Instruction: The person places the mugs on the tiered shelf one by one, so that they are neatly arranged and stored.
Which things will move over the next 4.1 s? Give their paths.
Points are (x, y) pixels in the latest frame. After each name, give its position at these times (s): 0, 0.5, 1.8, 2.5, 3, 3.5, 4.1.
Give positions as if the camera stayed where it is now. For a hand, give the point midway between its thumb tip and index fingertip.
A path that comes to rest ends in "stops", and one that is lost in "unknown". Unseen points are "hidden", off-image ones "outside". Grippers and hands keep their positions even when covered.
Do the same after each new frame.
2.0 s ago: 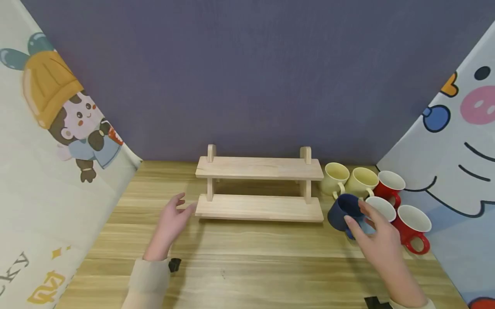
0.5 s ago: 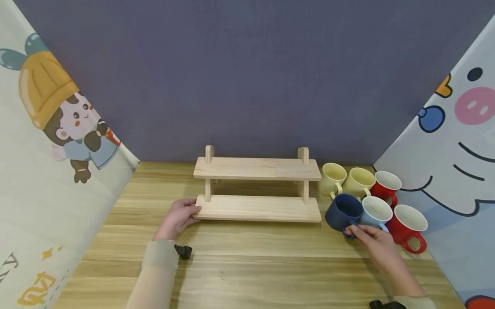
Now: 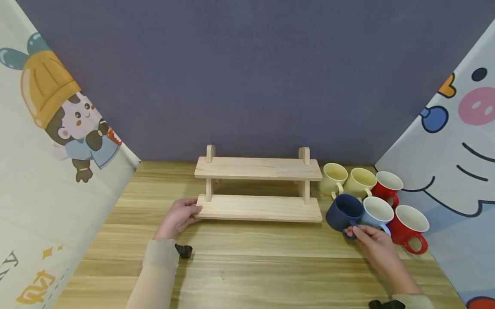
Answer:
dark blue mug: (344, 213) (343, 214) (303, 177) (253, 159) (228, 150) stops
right hand: (355, 230) (356, 229) (312, 194) (255, 173) (226, 162) (222, 162) (221, 164)

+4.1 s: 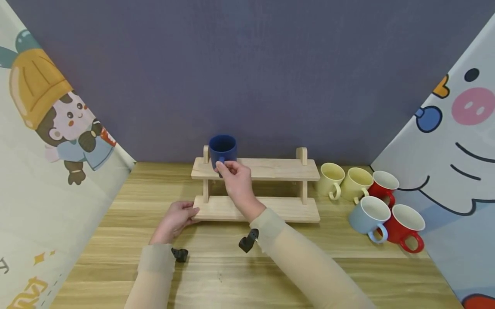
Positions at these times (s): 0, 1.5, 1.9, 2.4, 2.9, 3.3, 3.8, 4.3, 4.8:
right hand: (218, 165) (312, 174) (339, 176) (347, 184) (343, 189) (340, 191) (339, 189) stops

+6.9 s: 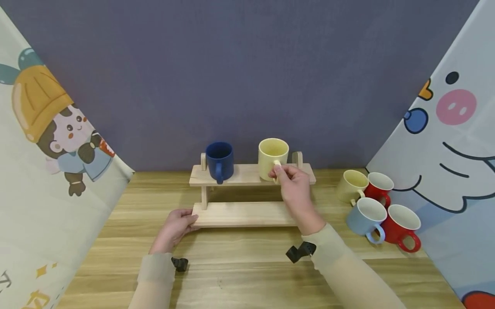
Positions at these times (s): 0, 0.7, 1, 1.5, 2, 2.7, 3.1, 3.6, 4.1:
yellow mug: (273, 158) (254, 157) stops
right hand: (276, 168) (252, 167) (249, 169) (248, 171) (262, 173) (329, 181) (356, 191) (385, 206) (395, 218)

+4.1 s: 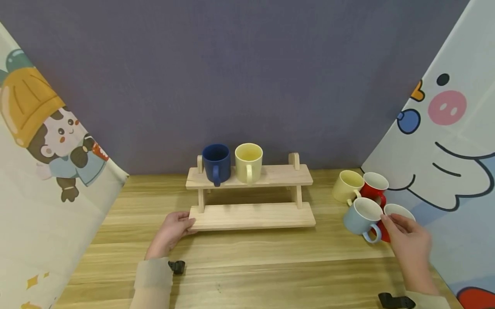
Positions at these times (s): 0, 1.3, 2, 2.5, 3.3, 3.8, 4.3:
light blue mug: (363, 216) (362, 216) (359, 216) (356, 205) (329, 176) (305, 161) (284, 159)
right hand: (391, 217) (372, 231) (369, 230) (366, 219) (339, 188) (312, 172) (289, 166)

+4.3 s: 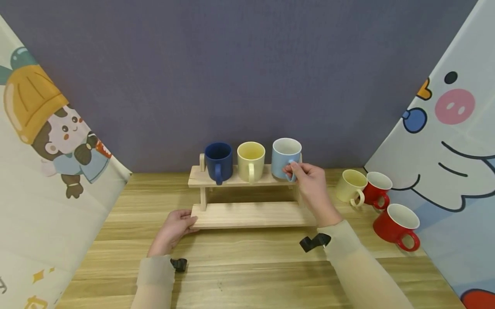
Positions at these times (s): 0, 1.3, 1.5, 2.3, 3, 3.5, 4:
right hand: (291, 165) (287, 167) (294, 166) (340, 170) (373, 186) (370, 193) (364, 194)

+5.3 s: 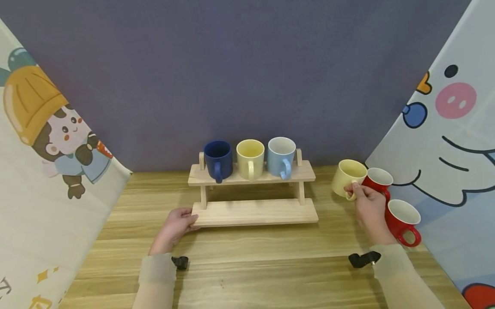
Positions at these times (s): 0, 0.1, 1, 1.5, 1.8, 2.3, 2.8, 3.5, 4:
yellow mug: (349, 179) (349, 178) (316, 192) (272, 205) (250, 205) (225, 205) (220, 203) stops
right hand: (355, 186) (355, 186) (322, 207) (278, 222) (255, 224) (225, 222) (218, 220) (211, 220) (230, 217)

